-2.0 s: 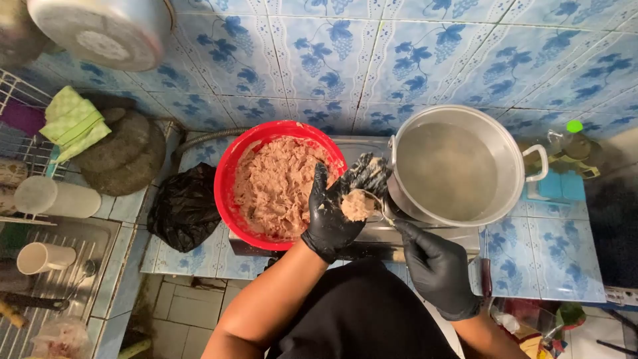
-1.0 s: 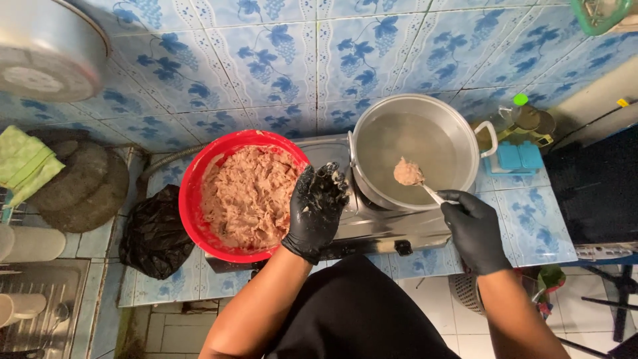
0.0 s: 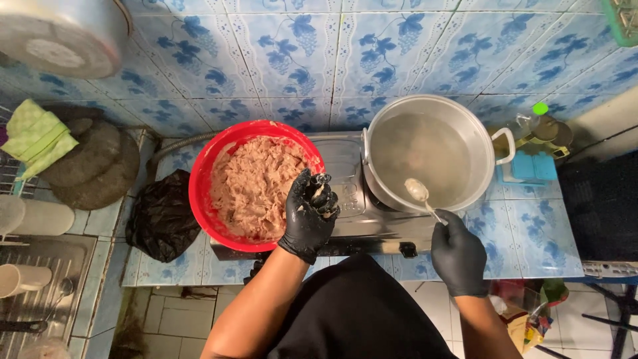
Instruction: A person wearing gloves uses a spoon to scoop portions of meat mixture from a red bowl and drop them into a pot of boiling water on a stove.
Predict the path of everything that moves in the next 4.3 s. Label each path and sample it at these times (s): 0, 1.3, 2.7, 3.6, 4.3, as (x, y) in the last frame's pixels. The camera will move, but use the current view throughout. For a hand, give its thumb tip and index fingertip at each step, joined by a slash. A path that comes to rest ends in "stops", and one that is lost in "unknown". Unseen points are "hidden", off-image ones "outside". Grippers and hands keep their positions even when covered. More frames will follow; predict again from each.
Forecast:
metal spoon: (427, 203) (303, 189) (312, 177) (290, 186) (256, 206)
left hand: (306, 171)/(322, 179) (285, 212)/(287, 206) (278, 225)/(281, 201) (238, 169)/(252, 167) (239, 166)/(260, 162)
right hand: (443, 227)/(438, 215) (318, 210)/(311, 197) (327, 196)/(321, 183) (304, 216)/(298, 202) (273, 229)/(263, 214)

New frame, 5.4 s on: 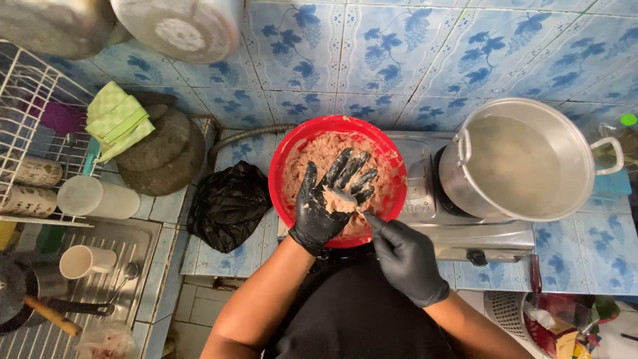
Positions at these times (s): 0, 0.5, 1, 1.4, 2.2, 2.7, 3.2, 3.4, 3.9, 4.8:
metal spoon: (356, 206) (357, 212) (373, 196) (391, 186) (379, 187) (372, 186) (367, 188) (352, 199) (369, 182) (358, 186)
pink meatball: (338, 201) (343, 195) (331, 199) (333, 196) (339, 189) (337, 188) (338, 192) (335, 191) (312, 190) (303, 186)
left hand: (314, 162)/(352, 149) (337, 192)/(313, 169) (339, 185)/(350, 186) (352, 220)/(350, 209) (336, 179)/(352, 173) (338, 187)/(347, 169) (332, 163)/(342, 163) (328, 163)/(339, 162) (303, 164)/(314, 163) (290, 163)/(303, 159)
right hand: (375, 237)/(369, 213) (375, 234)/(363, 217) (398, 208)/(389, 199) (413, 204)/(406, 193) (401, 207)/(394, 194) (390, 210)/(383, 193) (386, 216)/(376, 199) (372, 228)/(362, 212) (376, 194)/(378, 194) (369, 192)/(365, 194)

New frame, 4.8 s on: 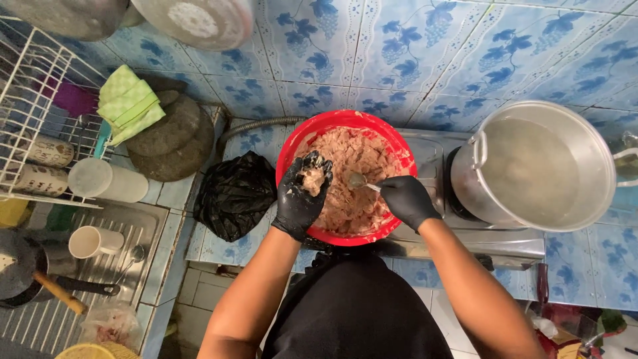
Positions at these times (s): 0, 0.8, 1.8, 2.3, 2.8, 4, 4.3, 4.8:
metal spoon: (368, 184) (363, 193) (375, 188) (362, 204) (368, 204) (406, 183) (386, 196) (384, 198)
pink meatball: (312, 181) (335, 190) (340, 190) (336, 187) (345, 183) (340, 197) stops
left hand: (300, 157)/(313, 153) (328, 167)/(347, 164) (305, 147)/(357, 146) (301, 171)/(332, 162) (315, 159)/(359, 149) (319, 153)/(357, 166) (334, 167)/(351, 161) (341, 193)/(344, 178)
right hand: (379, 191)/(375, 193) (386, 205)/(376, 196) (398, 220)/(386, 201) (388, 237)/(378, 214) (393, 235)/(384, 217) (425, 212)/(417, 193) (415, 223)/(403, 207) (413, 228)/(402, 210)

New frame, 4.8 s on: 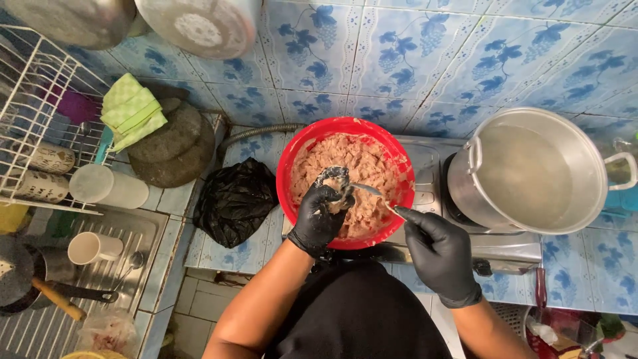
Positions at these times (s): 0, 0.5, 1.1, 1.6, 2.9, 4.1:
metal spoon: (381, 197) (378, 194) (364, 208) (412, 190) (409, 188) (364, 209)
pink meatball: (335, 193) (340, 198) (335, 201) (333, 205) (323, 202) (337, 200)
left hand: (338, 193)/(341, 179) (324, 166)/(362, 158) (306, 159)/(359, 146) (306, 157)/(356, 148) (294, 158)/(352, 149) (333, 174)/(354, 157)
right hand: (409, 226)/(398, 209) (406, 230)/(397, 208) (386, 245)/(377, 216) (443, 199)/(433, 190) (434, 215)/(427, 199) (386, 236)/(380, 219)

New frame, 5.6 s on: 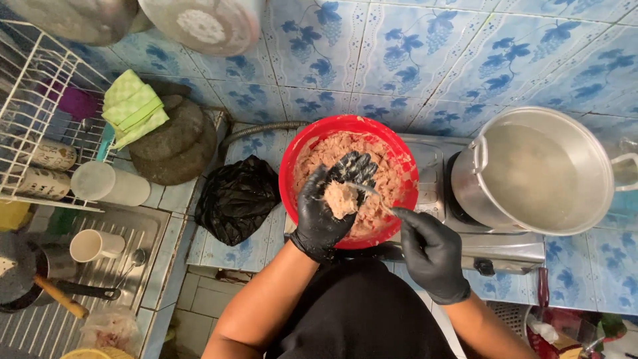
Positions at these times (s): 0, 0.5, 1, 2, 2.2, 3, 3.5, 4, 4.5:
metal spoon: (377, 197) (367, 208) (366, 214) (371, 212) (388, 204) (379, 222) (368, 238) (375, 225) (424, 200)
pink meatball: (341, 199) (344, 211) (343, 203) (344, 192) (345, 198) (338, 206) (336, 215) (345, 223) (360, 204)
left hand: (328, 171)/(354, 157) (303, 163)/(359, 146) (299, 169)/(347, 141) (328, 165)/(348, 167) (343, 177)/(354, 174) (341, 180)/(340, 155) (316, 175)/(353, 170) (310, 172)/(361, 160) (321, 175)/(360, 156)
right hand: (405, 227)/(396, 211) (395, 236)/(383, 216) (389, 246)/(380, 222) (402, 226)/(393, 220) (418, 222)/(410, 216) (410, 242)/(399, 234) (401, 254)/(394, 245) (404, 246)/(396, 235) (449, 223)/(445, 211)

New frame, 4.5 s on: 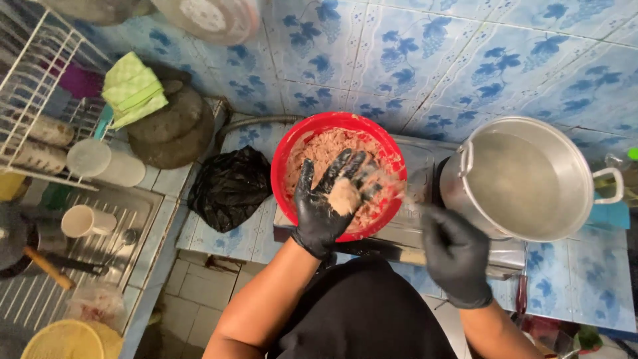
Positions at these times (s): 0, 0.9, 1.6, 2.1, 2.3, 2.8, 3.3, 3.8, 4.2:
metal spoon: (404, 196) (368, 192) (373, 191) (378, 198) (386, 193) (396, 198) (388, 208) (407, 206) (407, 205)
pink meatball: (344, 196) (311, 212) (309, 202) (347, 202) (352, 199) (352, 200) (367, 208) stops
left hand: (308, 166)/(348, 151) (285, 194)/(311, 188) (276, 188)/(304, 175) (343, 180)/(349, 174) (353, 186)/(352, 181) (331, 188)/(351, 170) (331, 179)/(376, 159) (329, 180)/(366, 160) (322, 182)/(358, 154)
right hand: (425, 219)/(422, 207) (376, 198)/(373, 200) (395, 195)/(388, 188) (405, 204)/(398, 195) (417, 201)/(407, 190) (430, 222)/(424, 212) (420, 230)/(412, 218) (432, 226)/(430, 213) (429, 227)/(426, 210)

